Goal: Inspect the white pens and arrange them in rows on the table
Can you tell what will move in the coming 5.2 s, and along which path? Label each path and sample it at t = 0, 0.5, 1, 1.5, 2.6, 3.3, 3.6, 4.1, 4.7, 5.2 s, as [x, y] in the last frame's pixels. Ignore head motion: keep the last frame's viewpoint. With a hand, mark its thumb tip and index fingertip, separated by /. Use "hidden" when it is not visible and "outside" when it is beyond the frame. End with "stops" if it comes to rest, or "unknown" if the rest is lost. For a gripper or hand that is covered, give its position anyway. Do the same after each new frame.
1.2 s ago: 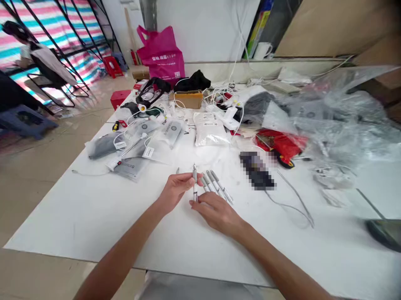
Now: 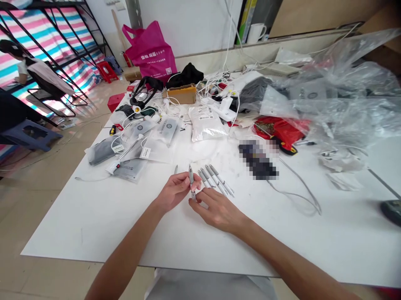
white pen with grey grip: [192, 182] [198, 181] [197, 178] [183, 183] [180, 187] [175, 200] stops
white pen with grey grip: [221, 179] [221, 179] [221, 179] [221, 179] [224, 164] [202, 182] [199, 180] [197, 181] [194, 177] [196, 175]
left hand: [190, 180]/[197, 184] [188, 169]/[193, 172] [187, 168]/[190, 169] [189, 171]/[187, 165] [188, 173]/[189, 173] [196, 179]/[193, 170] [194, 178]/[197, 169] [196, 175]/[189, 177] [182, 164]/[182, 168] [180, 163]/[181, 167]
right hand: [200, 201]/[192, 204] [190, 211]/[192, 208] [190, 208]/[191, 207] [207, 188]/[216, 185] [226, 170]/[225, 169] [202, 185]/[200, 194] [204, 183]/[200, 193] [203, 186]/[202, 193] [204, 184]/[201, 184] [205, 183]/[202, 183]

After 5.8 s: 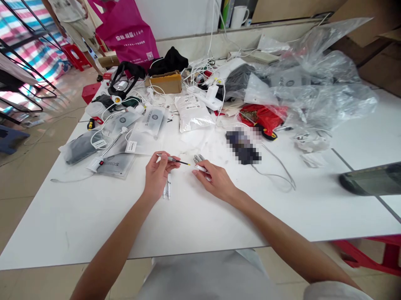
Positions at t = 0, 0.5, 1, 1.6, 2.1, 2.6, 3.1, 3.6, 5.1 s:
white pen with grey grip: [185, 163] [188, 165] [191, 167] [188, 173] [188, 173] [187, 173] [188, 167] [191, 168] [238, 149]
left hand: [166, 154]/[168, 158] [166, 154]/[169, 158] [185, 165]/[186, 164] [190, 174]/[192, 170] [189, 175]/[192, 170] [188, 174]/[191, 169] [186, 171]/[187, 164] [189, 172]/[189, 168] [172, 158]/[172, 154]
right hand: [194, 172]/[195, 168] [196, 171]/[194, 168] [199, 170]/[197, 168] [196, 175]/[191, 171] [197, 174]/[192, 173] [197, 173]/[193, 173] [198, 173]/[195, 166] [199, 168]/[199, 167] [265, 128]/[263, 144]

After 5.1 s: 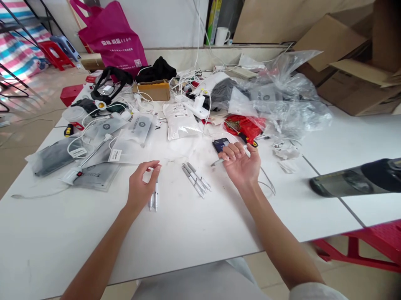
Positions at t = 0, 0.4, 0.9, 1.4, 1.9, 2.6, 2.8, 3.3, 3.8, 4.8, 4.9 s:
white pen with grey grip: [224, 159] [199, 166] [154, 195] [151, 200] [161, 195] stops
white pen with grey grip: [199, 176] [199, 176] [199, 176] [199, 176] [199, 176] [209, 162] [206, 163] [178, 174] [180, 179] [177, 176] [176, 175]
left hand: [159, 168]/[159, 164] [153, 168]/[156, 163] [158, 179]/[156, 170] [161, 179]/[158, 172] [161, 177]/[157, 171] [157, 171]/[155, 174] [163, 174]/[166, 170] [171, 164]/[174, 164] [174, 170]/[175, 164] [168, 165]/[165, 168] [164, 162]/[164, 165]
right hand: [247, 139]/[246, 154] [205, 160]/[196, 162] [164, 208]/[158, 193] [163, 215]/[155, 199] [186, 182]/[192, 180] [209, 165]/[210, 165] [203, 166]/[206, 168] [178, 171]/[179, 186] [181, 180]/[180, 188] [178, 181]/[182, 182] [179, 179]/[178, 177]

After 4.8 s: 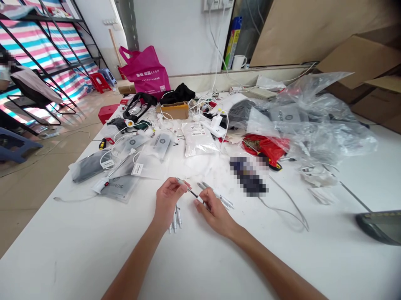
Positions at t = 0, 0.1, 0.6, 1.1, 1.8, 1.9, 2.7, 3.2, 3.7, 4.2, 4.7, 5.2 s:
white pen with grey grip: [195, 195] [193, 195] [191, 190] [188, 188] [195, 194] [198, 195] [197, 197] [199, 196] [199, 193] [202, 191] [197, 194] [190, 195]
left hand: [187, 184]/[183, 186] [184, 181]/[182, 182] [178, 179]/[178, 175] [174, 177]/[173, 174] [185, 183]/[184, 180] [191, 187]/[191, 184] [197, 194]/[198, 193] [199, 194]/[202, 191] [195, 191]/[197, 189] [192, 187]/[194, 181] [189, 185]/[192, 191] [186, 184]/[192, 189]
right hand: [195, 200]/[199, 201] [197, 199]/[195, 196] [198, 197]/[191, 194] [198, 197]/[197, 196] [196, 200]/[196, 198] [197, 199]/[200, 198] [198, 198]/[198, 198] [199, 197]/[200, 205] [201, 195]/[199, 206] [204, 193]/[197, 205] [198, 200]/[193, 211] [190, 228]/[185, 209]

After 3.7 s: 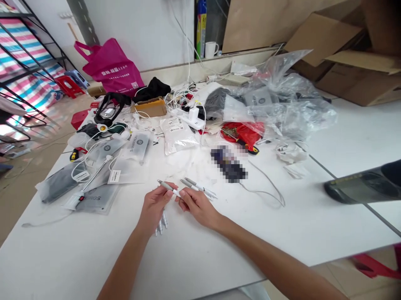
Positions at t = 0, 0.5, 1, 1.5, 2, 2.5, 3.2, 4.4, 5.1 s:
white pen with grey grip: [175, 192] [178, 189] [174, 193] [166, 196] [169, 199] [167, 201] [165, 204] hidden hidden
white pen with grey grip: [194, 188] [194, 188] [194, 188] [194, 188] [194, 188] [194, 188] [194, 188] [177, 201] [179, 197]
left hand: [172, 190]/[176, 187] [169, 186]/[173, 180] [165, 185]/[171, 190] [162, 184]/[170, 188] [166, 186]/[172, 193] [168, 186]/[168, 180] [166, 187]/[164, 184] [168, 190]/[177, 183] [171, 189]/[176, 184]
right hand: [179, 193]/[180, 203] [181, 191]/[178, 203] [177, 198]/[175, 210] [171, 228]/[164, 211] [172, 229]/[164, 216] [171, 223]/[167, 215] [175, 209]/[175, 202] [177, 198]/[179, 212] [177, 195]/[177, 208]

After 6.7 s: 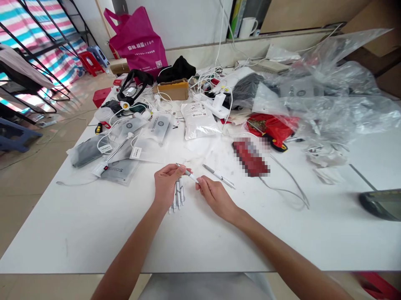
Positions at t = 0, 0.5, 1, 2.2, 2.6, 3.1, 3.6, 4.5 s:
white pen with grey grip: [192, 177] [196, 174] [196, 177] [187, 171] [197, 174] [178, 163] [184, 169] [194, 174]
left hand: [187, 167]/[183, 168] [192, 171]/[193, 163] [194, 172]/[186, 172] [177, 160]/[175, 159] [197, 172]/[196, 169] [177, 161]/[178, 161] [185, 166]/[185, 167] [193, 171]/[196, 172]
right hand: [198, 178]/[198, 191] [200, 178]/[199, 185] [196, 182]/[202, 183] [199, 178]/[193, 174] [197, 181]/[202, 181] [227, 156]/[242, 145] [228, 157]/[238, 147] [199, 184]/[195, 180]

